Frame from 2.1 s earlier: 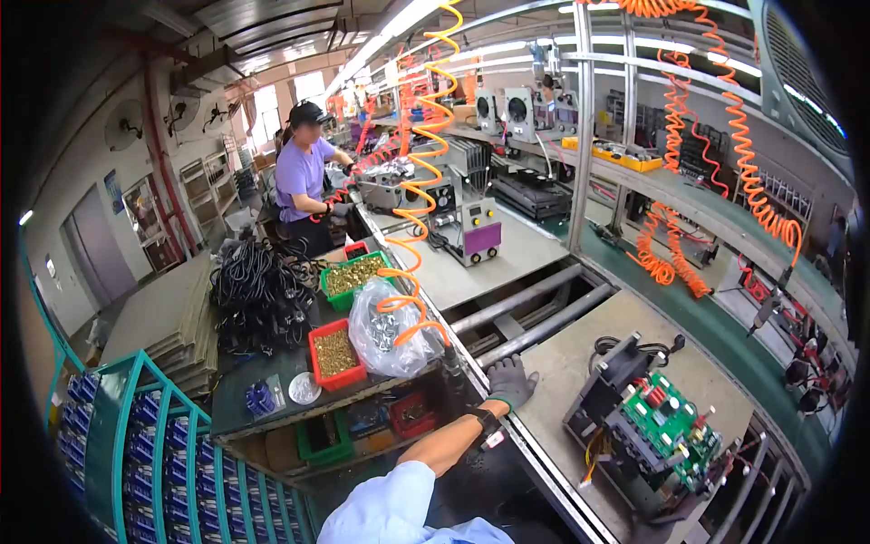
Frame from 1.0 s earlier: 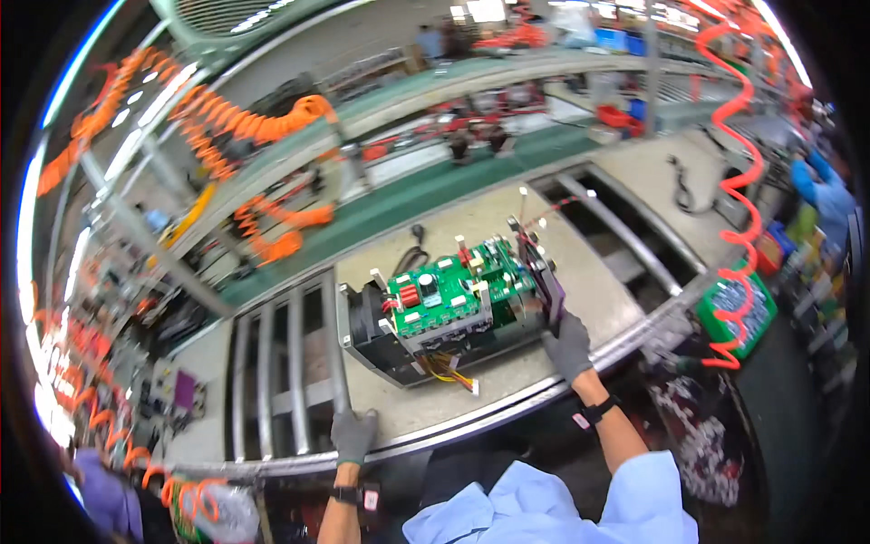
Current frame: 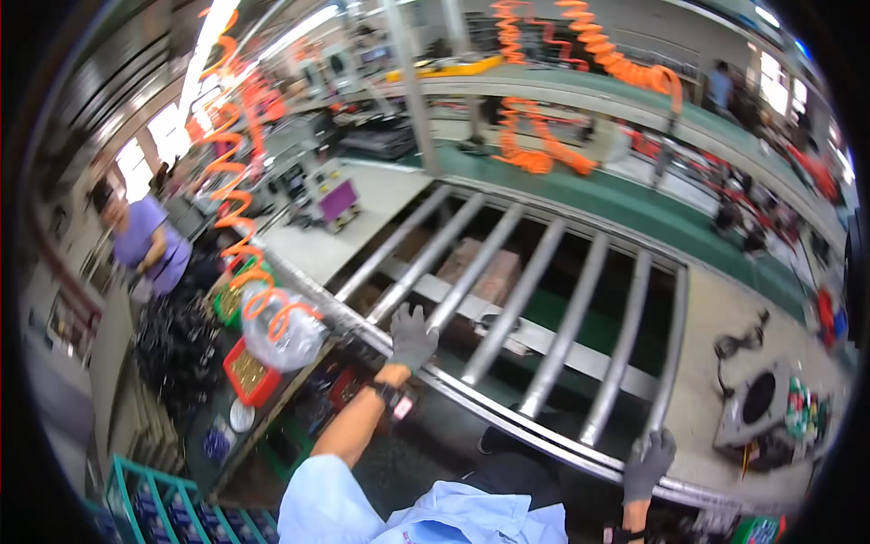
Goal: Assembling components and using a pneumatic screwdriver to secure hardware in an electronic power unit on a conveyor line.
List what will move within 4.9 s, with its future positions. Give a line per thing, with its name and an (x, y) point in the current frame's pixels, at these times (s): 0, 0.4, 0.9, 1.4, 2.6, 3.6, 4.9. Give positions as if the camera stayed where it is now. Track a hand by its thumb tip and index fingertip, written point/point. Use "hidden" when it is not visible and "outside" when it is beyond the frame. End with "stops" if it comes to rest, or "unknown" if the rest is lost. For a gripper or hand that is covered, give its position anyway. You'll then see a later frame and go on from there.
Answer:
gray chassis with purple panel: (315, 197) (315, 197) (315, 197) (340, 211) (517, 282) (580, 348) (588, 354)
beige pallet board: (340, 220) (330, 226) (333, 223) (362, 238) (513, 309) (574, 322) (574, 322)
black power cord: hidden (292, 222) (292, 222) (314, 233) (469, 310) (436, 261) (530, 209)
left hand: (434, 329)/(418, 306) (363, 284)/(341, 277) (361, 263)/(330, 264) (403, 288)/(371, 291) (633, 441)/(622, 412) (412, 244)/(434, 243) (529, 238)/(522, 228)
right hand: (642, 446)/(654, 434) (646, 444)/(658, 430) (648, 447)/(661, 442) (647, 444)/(658, 436) (651, 430)/(657, 425) (657, 392)/(661, 382) (659, 399)/(662, 391)

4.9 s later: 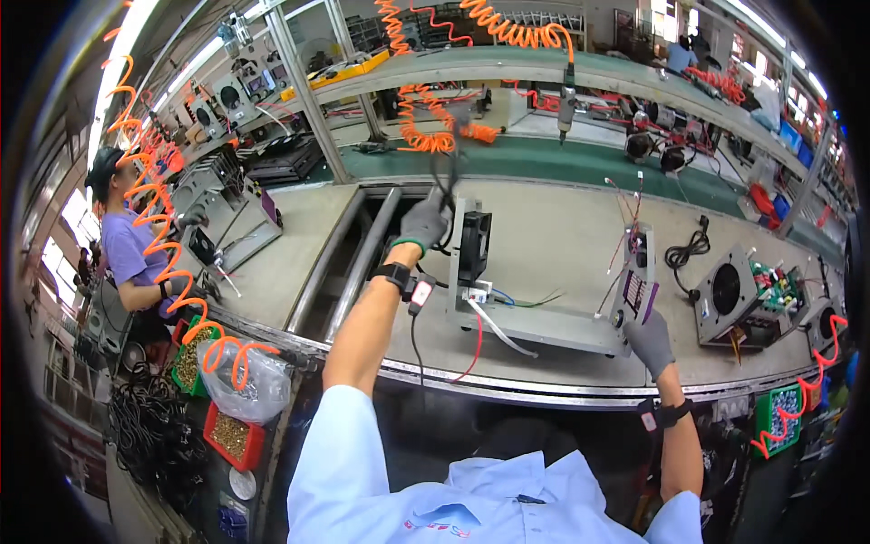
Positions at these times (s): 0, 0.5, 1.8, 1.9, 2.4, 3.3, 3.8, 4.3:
gray chassis with purple panel: (544, 302) (538, 304) (535, 327) (535, 328) (529, 326) (533, 329) (537, 328) (527, 318)
black power cord: (443, 184) (452, 253) stops
left hand: (450, 212)/(439, 205) (435, 261)/(451, 265) (456, 302)/(453, 284) (462, 308)/(458, 283) (446, 267)/(446, 268) (429, 280)/(438, 293) (416, 291)/(424, 297) (309, 396)/(307, 393)
right hand: (628, 319)/(628, 312) (625, 307)/(626, 305) (619, 297)/(628, 309) (620, 297)/(631, 303) (612, 290)/(621, 258) (596, 265)/(596, 244) (590, 275)/(587, 253) (602, 310)/(601, 280)

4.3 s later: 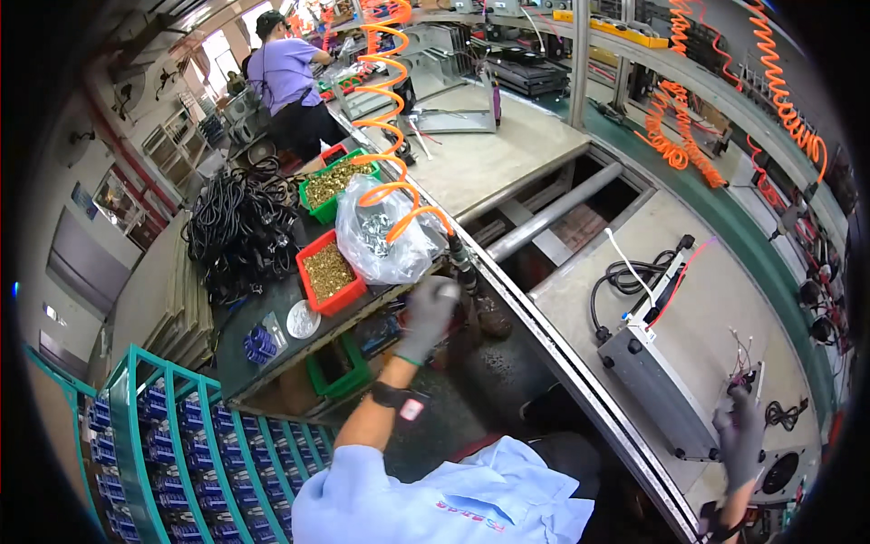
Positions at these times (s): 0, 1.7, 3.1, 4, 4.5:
silver pneumatic screwdriver: hidden hidden outside (614, 509) (608, 497)
left hand: (454, 288)/(452, 284) (349, 263)/(347, 265) (626, 406)/(636, 395) (645, 441)/(639, 445) (635, 428)/(629, 434)
right hand: (721, 418)/(737, 395) (693, 405)/(710, 401) outside (588, 537)/(608, 521) (583, 523)/(600, 507)

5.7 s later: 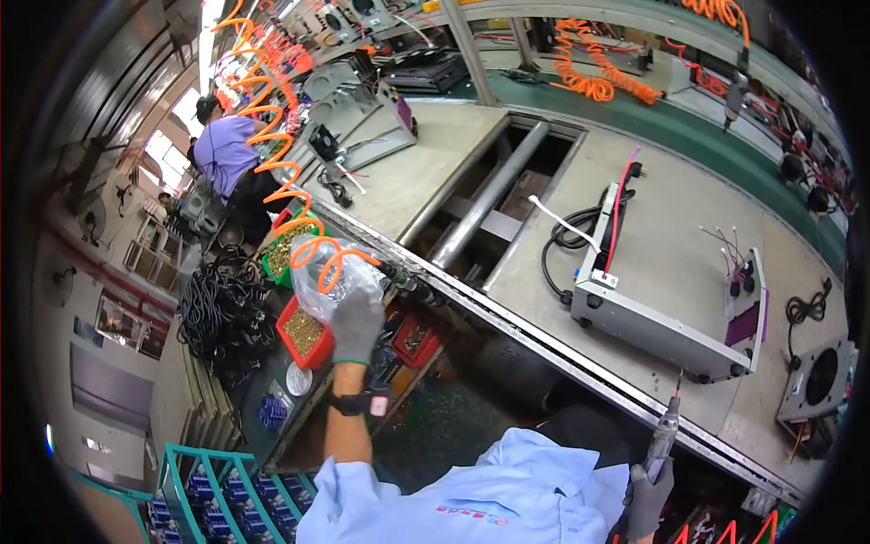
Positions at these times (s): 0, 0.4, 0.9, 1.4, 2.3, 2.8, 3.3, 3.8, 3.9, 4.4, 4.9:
handful of small metal standoffs: hidden hidden hidden (429, 328) (649, 374) stops
left hand: (373, 297)/(369, 298) (327, 279)/(325, 277) (327, 281)/(324, 277) (422, 331)/(430, 329) (603, 349)/(611, 346) (625, 349)/(629, 345) (693, 300)/(690, 304) (689, 319)/(683, 321) stops
right hand: (636, 470)/(649, 460) (633, 468)/(647, 456) (634, 466)/(645, 458) (628, 466)/(641, 457) (624, 470)/(642, 458) (626, 457)/(643, 442) (628, 454)/(643, 443) (631, 459)/(647, 449) (630, 461)/(648, 449) (630, 460)/(642, 445) (626, 460)/(639, 446)

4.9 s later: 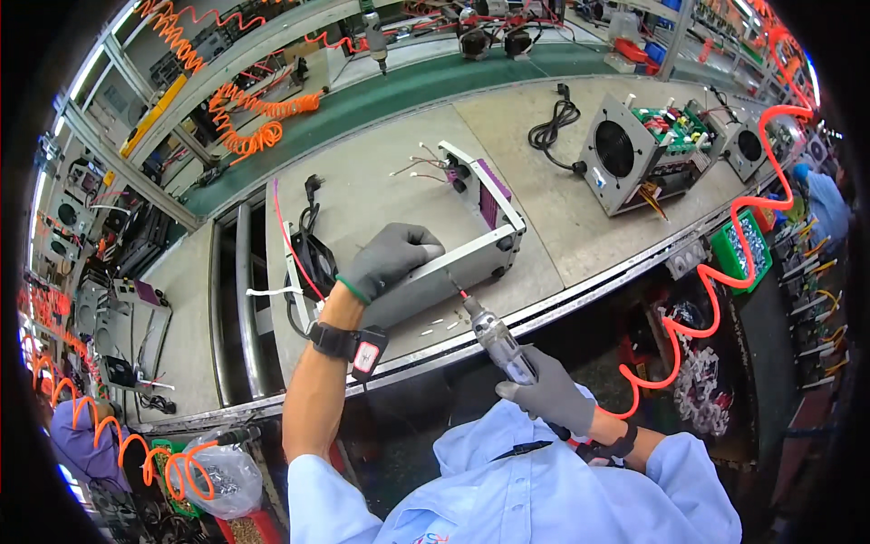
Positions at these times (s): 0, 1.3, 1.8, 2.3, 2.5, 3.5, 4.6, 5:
silver pneumatic screwdriver: (502, 345) (491, 345) (530, 337) (531, 361) (523, 368) (503, 383) (447, 360) (434, 368)
left hand: (438, 253)/(439, 257) (440, 259)/(439, 264) (455, 263)/(450, 255) (459, 321)/(460, 314) (455, 321)/(458, 322) (435, 331)/(447, 340) (345, 300)/(350, 295) (377, 278)/(377, 282)
right hand: (502, 391)/(507, 368) (496, 376)/(501, 379) (533, 370)/(536, 356) (536, 394)/(537, 378) (531, 405)/(533, 379) (516, 415)/(517, 393) (456, 396)/(460, 386) (438, 400)/(446, 398)

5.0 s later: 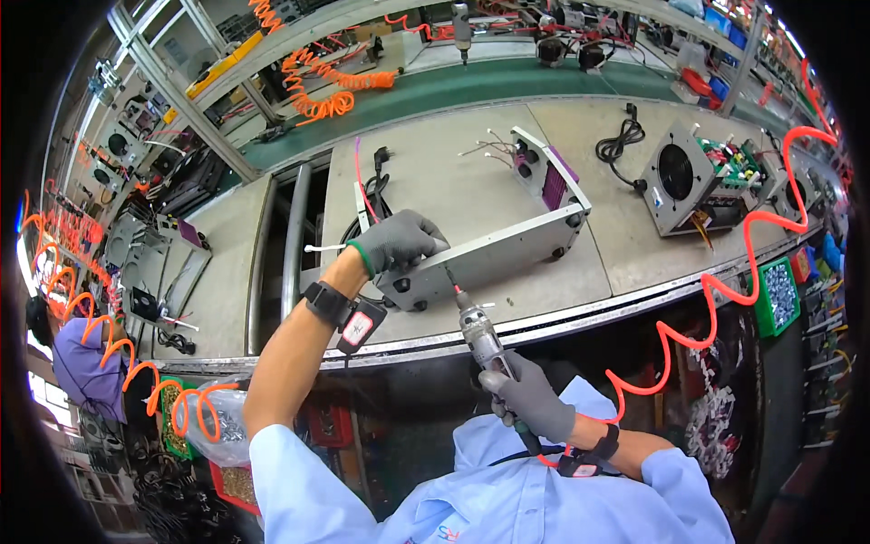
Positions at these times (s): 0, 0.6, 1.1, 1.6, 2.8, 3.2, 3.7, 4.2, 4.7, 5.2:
silver pneumatic screwdriver: (485, 345) (482, 345) (481, 346) (476, 346) (541, 371) (533, 382) (539, 373) (504, 354) (490, 355) (487, 352)
left hand: (443, 249)/(441, 254) (447, 248)/(443, 253) (440, 250)/(431, 255) (440, 249)/(430, 258) (486, 314)/(490, 318) (476, 328)/(479, 339) (482, 320)/(482, 327) (445, 309)/(446, 300) (445, 222)/(444, 227) (442, 261)/(440, 262)
right hand: (484, 376)/(489, 378) (482, 371)/(486, 379) (482, 370)/(480, 380) (473, 370)/(474, 378) (548, 408)/(551, 388) (544, 419)/(545, 398) (546, 408)/(549, 390) (505, 381)/(508, 374) (487, 381)/(490, 377) (482, 380)/(486, 376)

